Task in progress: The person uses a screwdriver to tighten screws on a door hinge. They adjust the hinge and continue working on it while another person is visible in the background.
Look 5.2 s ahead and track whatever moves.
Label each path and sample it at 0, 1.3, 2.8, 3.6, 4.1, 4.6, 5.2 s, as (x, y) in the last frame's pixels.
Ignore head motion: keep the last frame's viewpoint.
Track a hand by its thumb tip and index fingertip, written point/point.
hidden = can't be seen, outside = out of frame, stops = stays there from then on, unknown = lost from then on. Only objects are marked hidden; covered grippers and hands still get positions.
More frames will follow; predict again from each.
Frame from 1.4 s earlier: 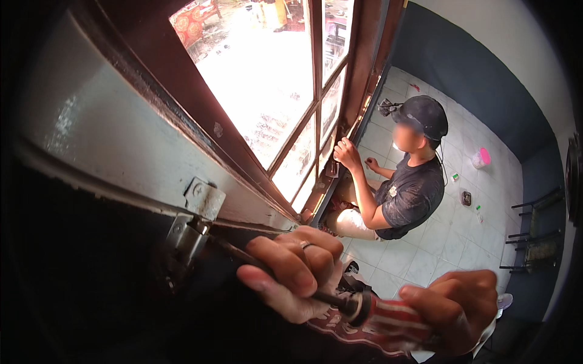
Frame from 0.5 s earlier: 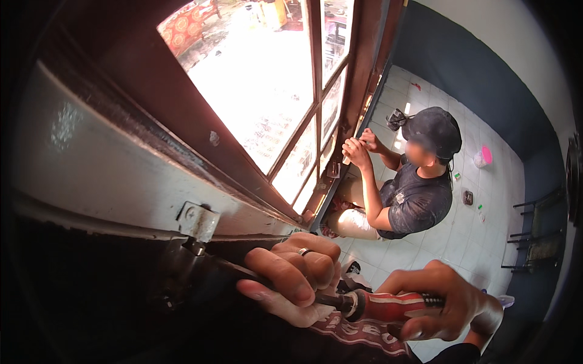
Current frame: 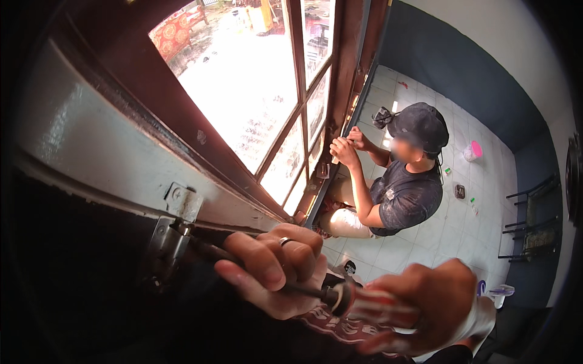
red and white screwdriver: (330, 297) (306, 333) (316, 357) (325, 354) (316, 340) (316, 344) (305, 353)
left hand: (202, 270)/(257, 266) (233, 293)/(239, 288) outside/(351, 359) outside/(345, 357) outside/(343, 354) outside/(333, 346) (219, 356)/(262, 343)
right hand: (360, 347)/(375, 289) outside/(356, 326) outside/(396, 336) outside/(400, 337) (363, 353)/(388, 335) outside/(389, 338) outside/(377, 334)

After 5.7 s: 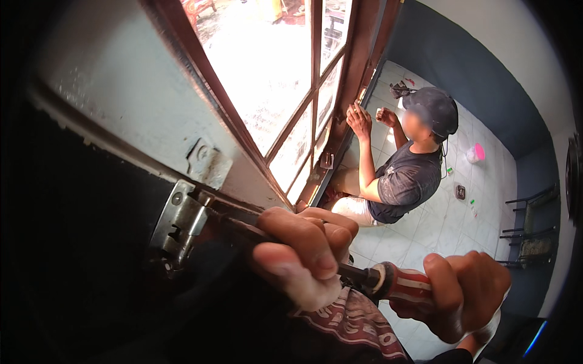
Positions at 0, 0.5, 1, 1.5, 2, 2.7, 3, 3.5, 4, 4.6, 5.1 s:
red and white screwdriver: (364, 277) (366, 243) (389, 213) (409, 191) (412, 202) (354, 180) (311, 136) (268, 95) (297, 102) (312, 112) (321, 101)
small metal screw: (209, 210) (209, 210) (209, 210) (222, 169) (214, 162) stops
left hand: (224, 266)/(303, 256) (223, 214)/(280, 209) (253, 172)/(295, 162) (269, 161)/(324, 125) (337, 195)/(381, 168) (288, 165)/(334, 152) (248, 127)/(296, 119) (218, 87)/(255, 80) (242, 92)/(271, 83) (245, 100)/(269, 87) (253, 98)/(277, 81)
right hand: (379, 307)/(425, 263) (393, 273)/(428, 241) (406, 256)/(433, 225) (428, 247)/(446, 201) (437, 239)/(458, 201) (380, 216)/(409, 174) (360, 197)/(365, 163) (313, 136)/(327, 108) (338, 135)/(353, 122) (347, 150)/(368, 108) (362, 154)/(396, 106)

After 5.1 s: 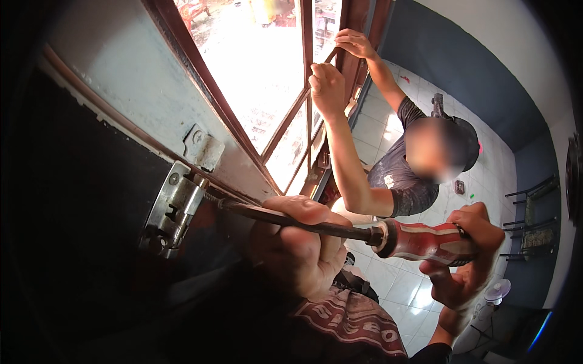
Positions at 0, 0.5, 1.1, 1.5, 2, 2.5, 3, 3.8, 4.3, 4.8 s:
red and white screwdriver: (366, 235) (358, 256) (361, 271) (369, 254) (373, 268) (364, 275) (368, 248) (304, 306) (295, 313) (294, 315)
left hand: (269, 255)/(300, 208) (253, 270)/(305, 229) (271, 276)/(327, 236) (202, 229)/(250, 176) (201, 227)/(213, 190) (184, 240)/(191, 206) (176, 235)/(176, 225) (179, 273)/(188, 222) (164, 275)/(176, 224) (163, 280)/(174, 231)
right hand: (400, 280)/(452, 225) (448, 292)/(436, 242) (425, 337)/(444, 236) (411, 290)/(446, 256) (397, 286)/(437, 257) (387, 288)/(421, 276) (362, 292)/(389, 245) (335, 336)/(363, 280) (344, 330)/(366, 294) (343, 341)/(365, 289)

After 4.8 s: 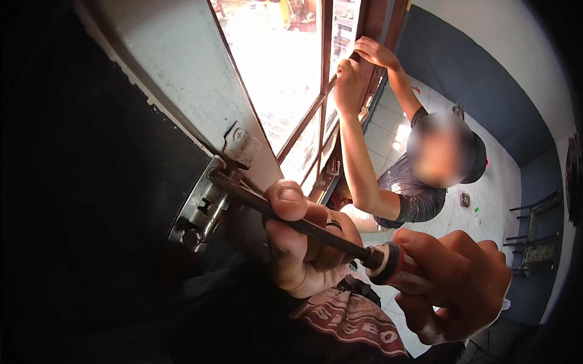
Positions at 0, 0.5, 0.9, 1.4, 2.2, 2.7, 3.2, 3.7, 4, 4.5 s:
red and white screwdriver: (366, 256) (391, 230) (370, 243) (377, 244) (447, 265) (462, 272) (454, 278) (462, 293) (463, 292) (465, 289)
left hand: (238, 240)/(264, 190) (260, 222)/(293, 169) (290, 266)/(342, 204) (345, 271)/(384, 217) (451, 279)/(455, 247) (472, 287)/(475, 254) (457, 288)/(459, 267) (434, 303)/(447, 280) (432, 298)/(444, 274) (435, 289)/(446, 263)
right hand: (392, 290)/(411, 237) (461, 264)/(415, 235) (400, 299)/(452, 216) (426, 280)/(489, 231) (471, 288)/(485, 245) (476, 302)/(491, 258) (466, 297)/(482, 269) (488, 317)/(500, 275) (492, 316)/(503, 274) (496, 312)/(506, 268)

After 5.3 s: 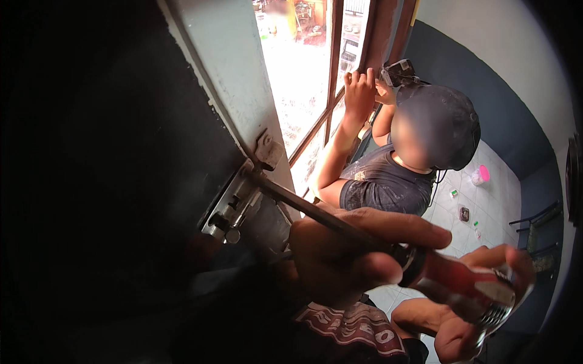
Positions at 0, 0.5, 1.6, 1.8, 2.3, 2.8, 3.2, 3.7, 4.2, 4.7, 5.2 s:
red and white screwdriver: (392, 255) (389, 244) (386, 239) (378, 223) (379, 280) (356, 335) (385, 327) (397, 309) (403, 306) (382, 286) (364, 318)
small metal screw: (251, 176) (251, 176) (251, 176) (251, 176) (251, 176) (251, 176) (251, 176) (251, 176) (251, 176) (251, 176) (216, 228)
left hand: (370, 259)/(420, 214) (433, 306)/(466, 236) (409, 300)/(432, 236) (418, 278)/(436, 217) (357, 325)/(364, 261) outside/(418, 345) outside/(429, 318) outside/(447, 305) (429, 357)/(454, 299) (399, 346)/(418, 263) (196, 239)/(229, 209)
right hand: (497, 322)/(492, 268) (445, 332)/(507, 267) (459, 332)/(494, 248) (481, 295)/(478, 226) (436, 363)/(481, 268) outside/(488, 356) outside/(499, 310) (442, 349)/(501, 316) outside/(496, 295) (433, 344)/(493, 264) (404, 347)/(462, 314)

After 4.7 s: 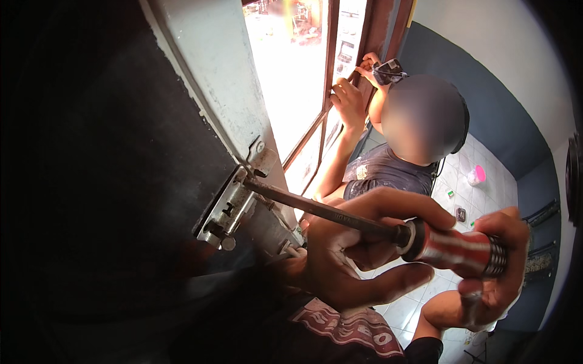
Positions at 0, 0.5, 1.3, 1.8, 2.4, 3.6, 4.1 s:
red and white screwdriver: (394, 234) (386, 247) (392, 253) (397, 250) (356, 252) (353, 267) (358, 261)
small metal screw: hidden hidden hidden hidden (253, 194) (242, 207) (244, 203)
left hand: (423, 284)/(423, 200) (214, 197)/(257, 151) (215, 192)/(250, 145) (225, 193)/(260, 148) (235, 206)/(263, 180) (227, 220)/(256, 194) (231, 218)/(257, 190)
right hand: (452, 291)/(491, 212) (424, 297)/(475, 245) (434, 290)/(477, 249) (401, 280)/(449, 254) (368, 284)/(393, 252) (365, 301)/(389, 264) (405, 305)/(379, 282)

